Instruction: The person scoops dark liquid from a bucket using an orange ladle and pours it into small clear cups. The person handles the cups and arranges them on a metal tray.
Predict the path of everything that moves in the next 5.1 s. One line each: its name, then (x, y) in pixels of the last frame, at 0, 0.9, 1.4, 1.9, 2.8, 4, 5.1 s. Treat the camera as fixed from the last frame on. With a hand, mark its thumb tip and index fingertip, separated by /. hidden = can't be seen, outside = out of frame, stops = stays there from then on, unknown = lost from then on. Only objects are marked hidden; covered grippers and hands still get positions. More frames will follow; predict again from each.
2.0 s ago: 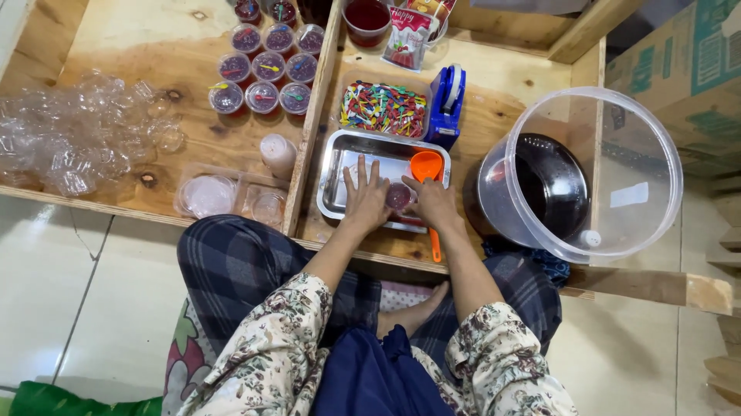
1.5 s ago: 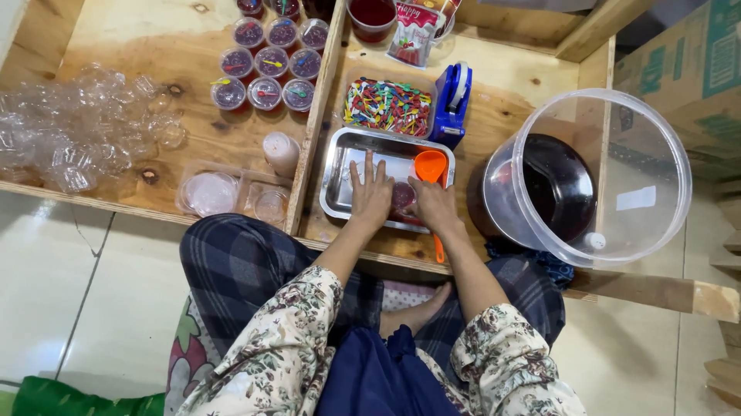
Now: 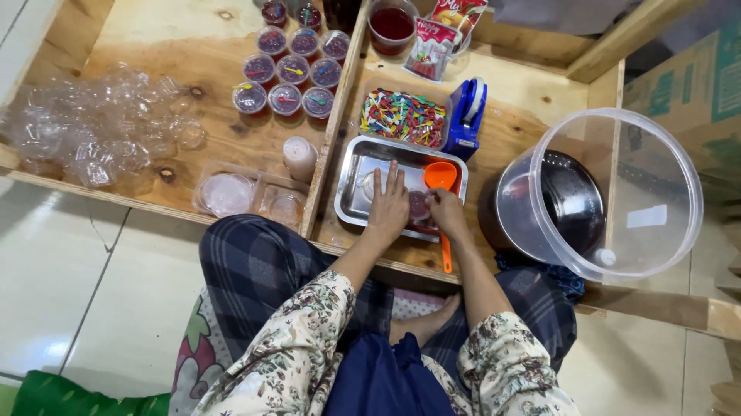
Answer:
lidded cup of red liquid: (418, 207) (394, 166) (325, 124) (311, 113) (297, 146) (311, 144) (310, 133)
small clear plastic cup: (372, 185) (372, 185) (372, 185) (372, 185) (372, 185) (372, 185) (413, 187)
tiny blue plastic spoon: hidden hidden hidden hidden (390, 131) (305, 139) (308, 129)
left hand: (404, 202)/(404, 188) (298, 123)/(296, 109) (317, 115)/(312, 112) (306, 112)/(297, 108) (293, 148)/(289, 145) (308, 148)/(304, 140) (358, 169)/(364, 158)
right hand: (425, 202)/(427, 193) (409, 164)/(412, 153) (339, 121)/(341, 113) (376, 147)/(375, 141) (389, 140)/(388, 136) (317, 138)/(318, 135) (401, 183)/(416, 159)

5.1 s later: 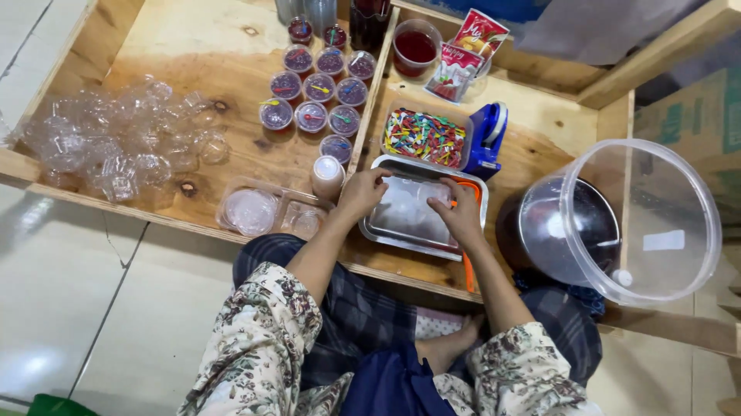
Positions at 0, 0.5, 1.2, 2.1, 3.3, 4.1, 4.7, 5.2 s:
small clear plastic cup: (439, 208) (469, 206) (461, 199) (481, 214) (491, 229) (490, 230) (487, 228) (483, 229)
orange ladle: (468, 225) (468, 225) (462, 218) (620, 224) (561, 234) (573, 249) (588, 211) (556, 220)
left hand: (384, 188)/(390, 177) (475, 228)/(453, 202) (472, 219)/(446, 181) (492, 233)/(462, 198) (498, 247)/(473, 210) (497, 249)/(474, 212) (493, 248)/(469, 211) (491, 248)/(467, 212)
right hand: (426, 202)/(441, 180) (488, 211)/(481, 203) (454, 245)/(469, 220) (656, 269)/(647, 256) (585, 240)/(583, 234) (597, 254)/(591, 248) (604, 222)/(602, 219) (578, 227)/(576, 224)

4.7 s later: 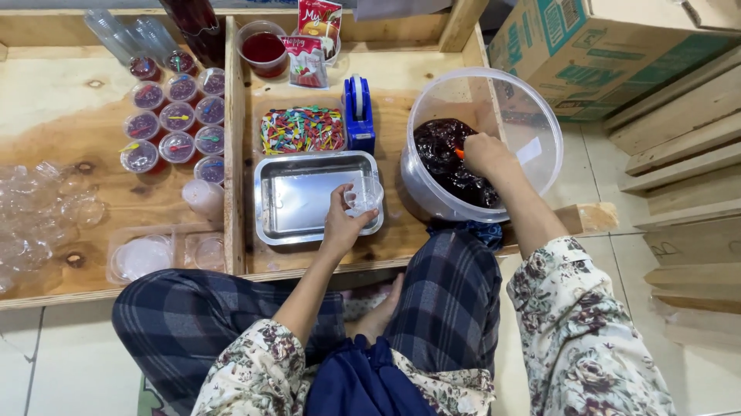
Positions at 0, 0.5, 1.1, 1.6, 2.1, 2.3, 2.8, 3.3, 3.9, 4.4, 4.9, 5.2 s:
small clear plastic cup: (364, 196) (362, 199) (361, 199) (358, 198) (359, 199) (359, 198) (363, 199) (365, 199) (372, 199) (381, 194) (400, 174) (397, 169)
orange ladle: (460, 153) (431, 170) (432, 167) (433, 164) (445, 172) (454, 187) (457, 154) (442, 179) (463, 143) (484, 148) (500, 146) (472, 158)
left hand: (377, 212)/(350, 186) (376, 214)/(349, 188) (375, 213)/(349, 189) (372, 214)/(346, 189) (374, 214)/(347, 188) (374, 214)/(347, 188) (376, 216)/(350, 189) (377, 217)/(350, 190) (383, 216)/(357, 189) (394, 214)/(367, 182) (411, 200)/(385, 161) (408, 193)/(380, 156)
right hand: (472, 158)/(473, 155) (448, 169)/(448, 167) (489, 154)/(489, 160) (449, 156)/(449, 159) (465, 170)/(462, 175) (473, 182)/(472, 183) (474, 160)/(476, 157) (448, 174)/(448, 174) (488, 135)/(486, 138) (544, 126)/(527, 138) (601, 122)/(573, 139) (548, 145)/(530, 154)

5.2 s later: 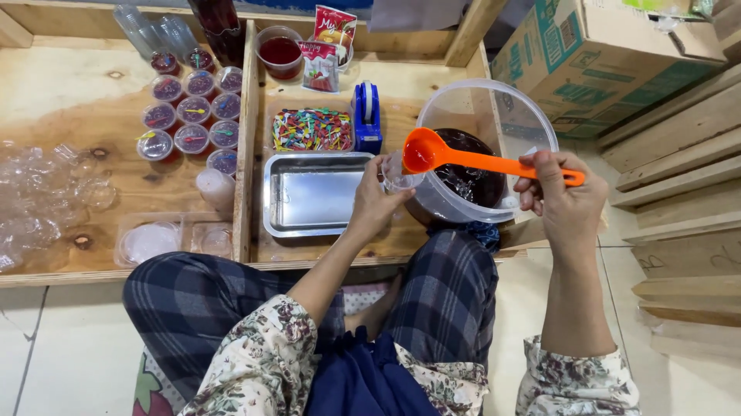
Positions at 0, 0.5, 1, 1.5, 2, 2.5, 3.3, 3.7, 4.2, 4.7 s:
small clear plastic cup: (402, 171) (394, 175) (392, 178) (393, 180) (396, 171) (384, 173) (387, 177) (390, 179) (394, 176) (349, 184)
orange ladle: (475, 161) (450, 170) (459, 172) (477, 169) (477, 156) (428, 172) (452, 174) (474, 172) (484, 160) (398, 176)
left hand: (411, 195)/(386, 158) (409, 192)/(380, 159) (407, 195)/(378, 160) (406, 197)/(378, 164) (407, 194)/(384, 155) (400, 189)/(369, 158) (400, 195)/(372, 162) (403, 197)/(375, 164) (404, 200)/(382, 163) (364, 198)/(335, 171)
right hand: (546, 151)/(529, 160) (491, 208)/(485, 199) (479, 171)/(475, 173) (551, 156)/(527, 165) (560, 147)/(540, 156) (467, 208)/(460, 200) (468, 169)/(464, 172) (541, 156)/(518, 162) (580, 153)/(554, 160) (448, 178)/(436, 182)

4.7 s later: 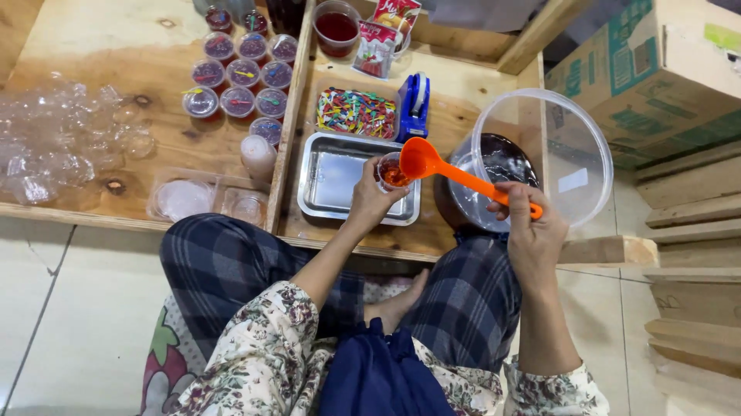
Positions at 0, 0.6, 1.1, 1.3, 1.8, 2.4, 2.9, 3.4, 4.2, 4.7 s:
small clear plastic cup: (394, 173) (359, 182) (361, 189) stops
orange ladle: (456, 174) (383, 193) (400, 190) (399, 192) (400, 197) stops
clear round cup lid: hidden hidden hidden hidden hidden hidden hidden hidden (250, 190) (355, 184)
left hand: (409, 191)/(383, 158) (370, 197)/(348, 172) (365, 202)/(350, 180) (365, 204)/(350, 182) (351, 204)/(346, 178) (241, 203)/(244, 195) (247, 193)/(247, 187) (247, 188)/(246, 187) (242, 188)/(247, 186) (348, 189)/(351, 184)
right hand: (515, 186)/(498, 187) (390, 234)/(388, 223) (396, 220)/(396, 209) (388, 230)/(390, 215) (384, 246)/(388, 230) (281, 222)/(269, 218) (278, 220)/(276, 218) (279, 218)/(278, 214) (305, 211)/(289, 201) (371, 194)/(364, 185)

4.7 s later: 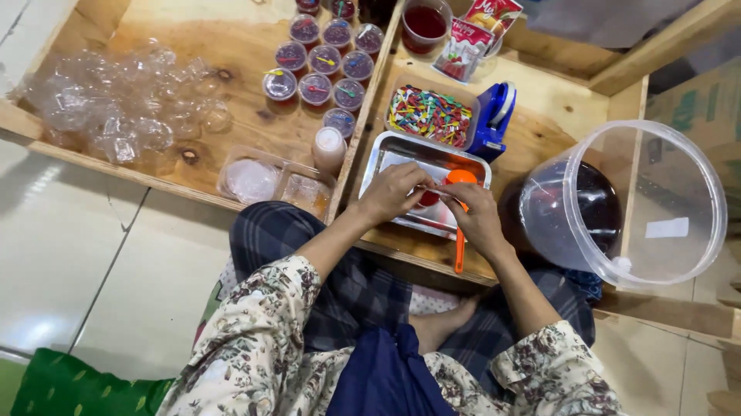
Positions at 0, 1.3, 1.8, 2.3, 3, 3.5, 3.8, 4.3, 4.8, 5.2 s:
small clear plastic cup: (426, 195) (426, 184) (426, 188) (422, 190) (421, 188) (421, 188) (419, 188) (414, 187) (415, 184) (412, 179)
clear round cup lid: (430, 186) (426, 182) (426, 187) (422, 188) (421, 186) (421, 187) (419, 187) (414, 185) (414, 182) (412, 178)
left hand: (421, 191)/(427, 187) (410, 190)/(415, 169) (410, 188)/(411, 175) (407, 185)/(412, 170) (406, 196)/(415, 172) (406, 200)/(411, 172) (403, 198)/(413, 171) (398, 197)/(406, 171) (398, 190)/(409, 167) (395, 187)/(402, 165)
right hand: (443, 199)/(439, 189) (422, 212)/(423, 187) (428, 214)/(426, 193) (429, 209)/(426, 187) (417, 204)/(436, 177) (424, 206)/(431, 176) (418, 205)/(433, 176) (416, 199)/(426, 172) (408, 196)/(429, 171) (412, 197)/(424, 164)

